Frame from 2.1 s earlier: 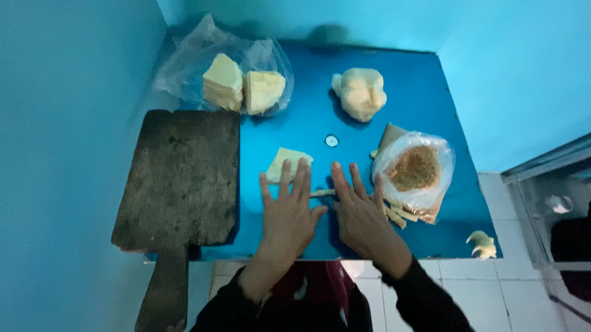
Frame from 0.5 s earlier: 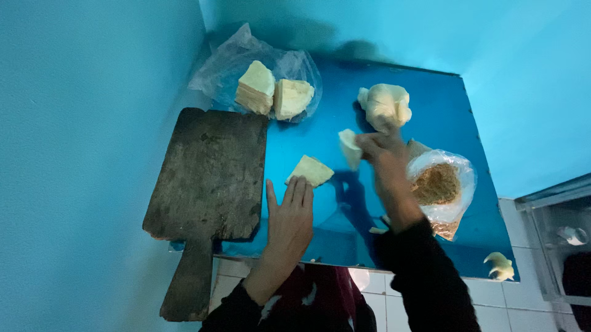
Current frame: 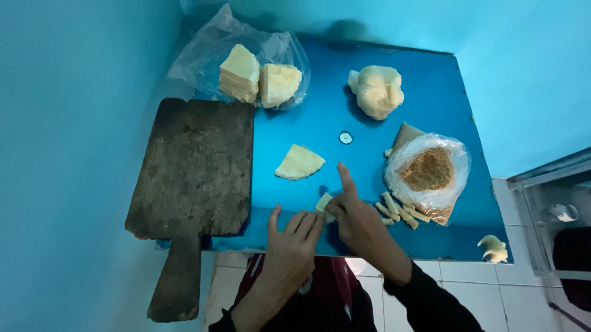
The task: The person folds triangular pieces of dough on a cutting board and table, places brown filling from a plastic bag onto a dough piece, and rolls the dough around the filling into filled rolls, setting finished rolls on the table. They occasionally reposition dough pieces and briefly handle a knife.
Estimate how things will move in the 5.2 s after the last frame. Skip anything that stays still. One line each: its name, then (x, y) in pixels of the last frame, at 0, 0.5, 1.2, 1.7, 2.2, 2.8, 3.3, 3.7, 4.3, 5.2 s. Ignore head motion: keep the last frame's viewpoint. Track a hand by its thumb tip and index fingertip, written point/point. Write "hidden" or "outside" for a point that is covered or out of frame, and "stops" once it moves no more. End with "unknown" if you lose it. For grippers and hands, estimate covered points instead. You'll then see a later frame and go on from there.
triangular dough wrapper: (325, 205) (329, 208) (329, 208) (334, 214) (333, 215) (336, 214) (335, 214) (326, 210) (332, 214) (334, 213)
left hand: (311, 235)/(320, 217) (319, 245)/(332, 223) (316, 237)/(312, 219) (311, 234)/(317, 221) (320, 231)/(318, 223) (317, 226)/(321, 219) (315, 225)/(314, 219) (312, 223)/(310, 214) (316, 222)/(315, 217) (317, 222)/(321, 219)
right hand: (333, 209)/(344, 165) (341, 195)/(352, 162) (335, 222)/(346, 179) (365, 215)/(329, 198) (353, 203)/(325, 188) (422, 172)/(441, 136) (420, 170)/(444, 137) (326, 227)/(331, 183) (362, 237)/(348, 199) (362, 234)/(358, 193)

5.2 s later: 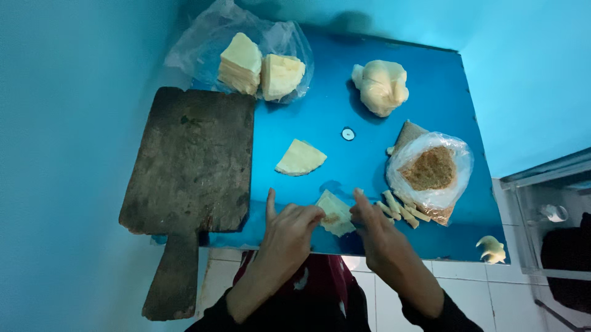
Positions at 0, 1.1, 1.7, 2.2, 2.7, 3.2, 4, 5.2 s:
triangular dough wrapper: (334, 211) (331, 208) (327, 206) (326, 200) (326, 199) (326, 198) (326, 197) (380, 213)
left hand: (316, 220)/(321, 217) (319, 221)/(321, 223) (318, 212)/(319, 210) (323, 220)/(323, 215) (317, 209)/(318, 214) (313, 203)/(314, 207) (320, 240)/(316, 218) (316, 223)/(305, 216)
right hand: (361, 232)/(359, 191) (342, 240)/(348, 194) (337, 217)/(330, 173) (334, 218)/(334, 166) (336, 214)/(338, 165) (336, 213)/(334, 173) (336, 206)/(339, 167) (373, 188)/(408, 133)

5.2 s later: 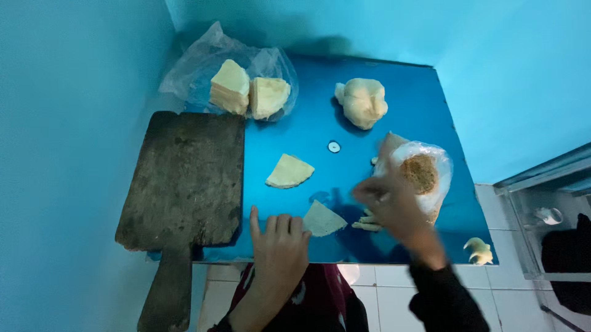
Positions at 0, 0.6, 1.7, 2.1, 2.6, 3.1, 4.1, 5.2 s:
triangular dough wrapper: (322, 219) (317, 219) (317, 215) (317, 215) (317, 212) (316, 209) (313, 197) (353, 209)
left hand: (309, 234)/(297, 227) (305, 223)/(302, 225) (310, 228)/(310, 230) (305, 220)/(312, 211) (306, 217)/(308, 215) (300, 217)/(303, 215) (317, 213)/(299, 179) (303, 210)/(295, 181)
right hand: (360, 196)/(388, 143) (331, 231)/(320, 199) (333, 240)/(326, 192) (327, 219)/(319, 172) (323, 218)/(324, 169) (333, 215)/(319, 185) (336, 219)/(324, 176) (312, 145)/(312, 140)

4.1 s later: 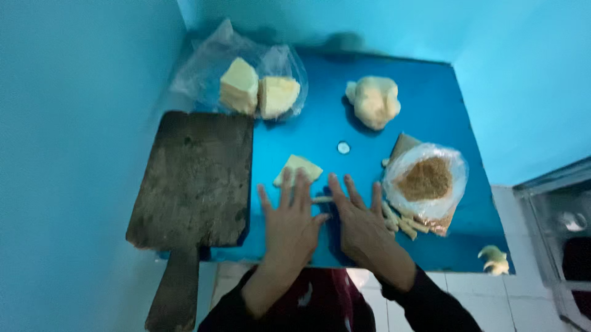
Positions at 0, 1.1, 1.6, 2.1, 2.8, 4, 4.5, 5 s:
triangular dough wrapper: (321, 200) (363, 214) stops
triangular dough wrapper: hidden (311, 153) (326, 218) (323, 221) (323, 220) (316, 220) (323, 219) (323, 218)
left hand: (326, 215)/(308, 180) (312, 212)/(304, 182) (311, 246)/(313, 226) (306, 243)/(313, 227) (306, 236)/(306, 230) (304, 231)/(297, 218) (306, 232)/(300, 222) (310, 236)/(311, 224)
right hand: (346, 222)/(334, 178) (322, 146)/(322, 140) (364, 224)/(332, 199) (337, 213)/(317, 194) (354, 209)/(346, 193) (323, 230)/(316, 195) (356, 225)/(338, 189) (343, 226)/(342, 181)

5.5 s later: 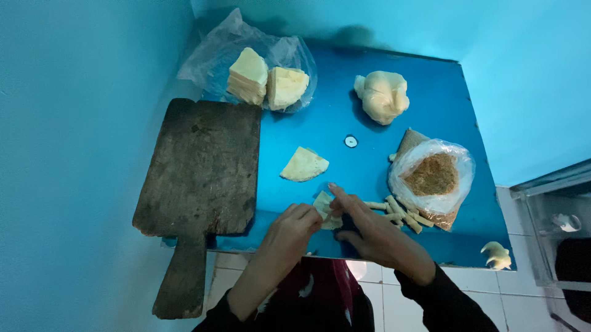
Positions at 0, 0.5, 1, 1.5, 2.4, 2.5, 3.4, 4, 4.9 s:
triangular dough wrapper: (327, 211) (324, 206) (323, 204) (323, 202) (332, 192) (358, 202) hidden hidden hidden
triangular dough wrapper with small holes: hidden hidden hidden hidden hidden hidden (323, 191) (325, 215) (332, 209)
left hand: (318, 229)/(316, 226) (313, 213)/(312, 212) (316, 212)/(315, 210) (309, 219)/(311, 211) (301, 200)/(292, 178) (299, 206)/(294, 183) (286, 207)/(293, 180) (303, 240)/(313, 224) (308, 235)/(308, 220)
right hand: (339, 239)/(331, 186) (335, 211)/(321, 177) (333, 210)/(326, 173) (333, 208)/(327, 176) (352, 202)/(336, 160) (367, 198)/(362, 153) (334, 196)/(341, 163) (343, 207)/(311, 198) (361, 202)/(341, 188)

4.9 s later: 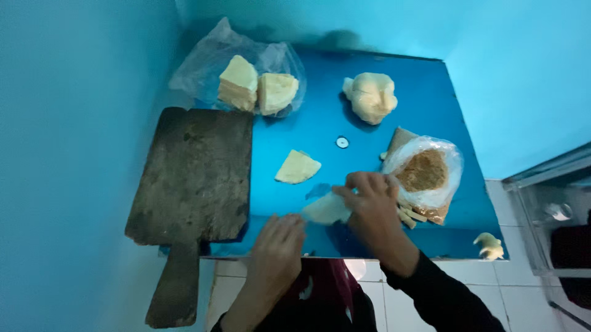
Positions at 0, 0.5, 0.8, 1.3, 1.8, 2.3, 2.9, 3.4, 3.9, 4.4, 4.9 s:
triangular dough wrapper with small holes: (327, 209) (331, 208) (318, 219) (326, 223) (322, 225) (309, 224) (312, 224) (314, 223) (317, 221) (316, 218) (314, 214)
left hand: (304, 236)/(303, 221) (334, 212)/(321, 172) (295, 214)/(313, 209) (310, 220)/(302, 221) (304, 227)/(293, 219) (298, 228)/(291, 222) (300, 229)/(294, 222) (305, 240)/(307, 226) (308, 235)/(307, 231) (306, 225)/(307, 220) (308, 217)/(305, 219)
right hand: (354, 201)/(335, 188) (367, 208)/(356, 195) (334, 218)/(325, 202) (418, 171)/(430, 145) (405, 174)/(424, 150) (313, 230)/(313, 214) (340, 234)/(321, 200) (343, 236)/(317, 204) (337, 241)/(324, 196) (327, 222)/(317, 184) (322, 221)/(321, 169)

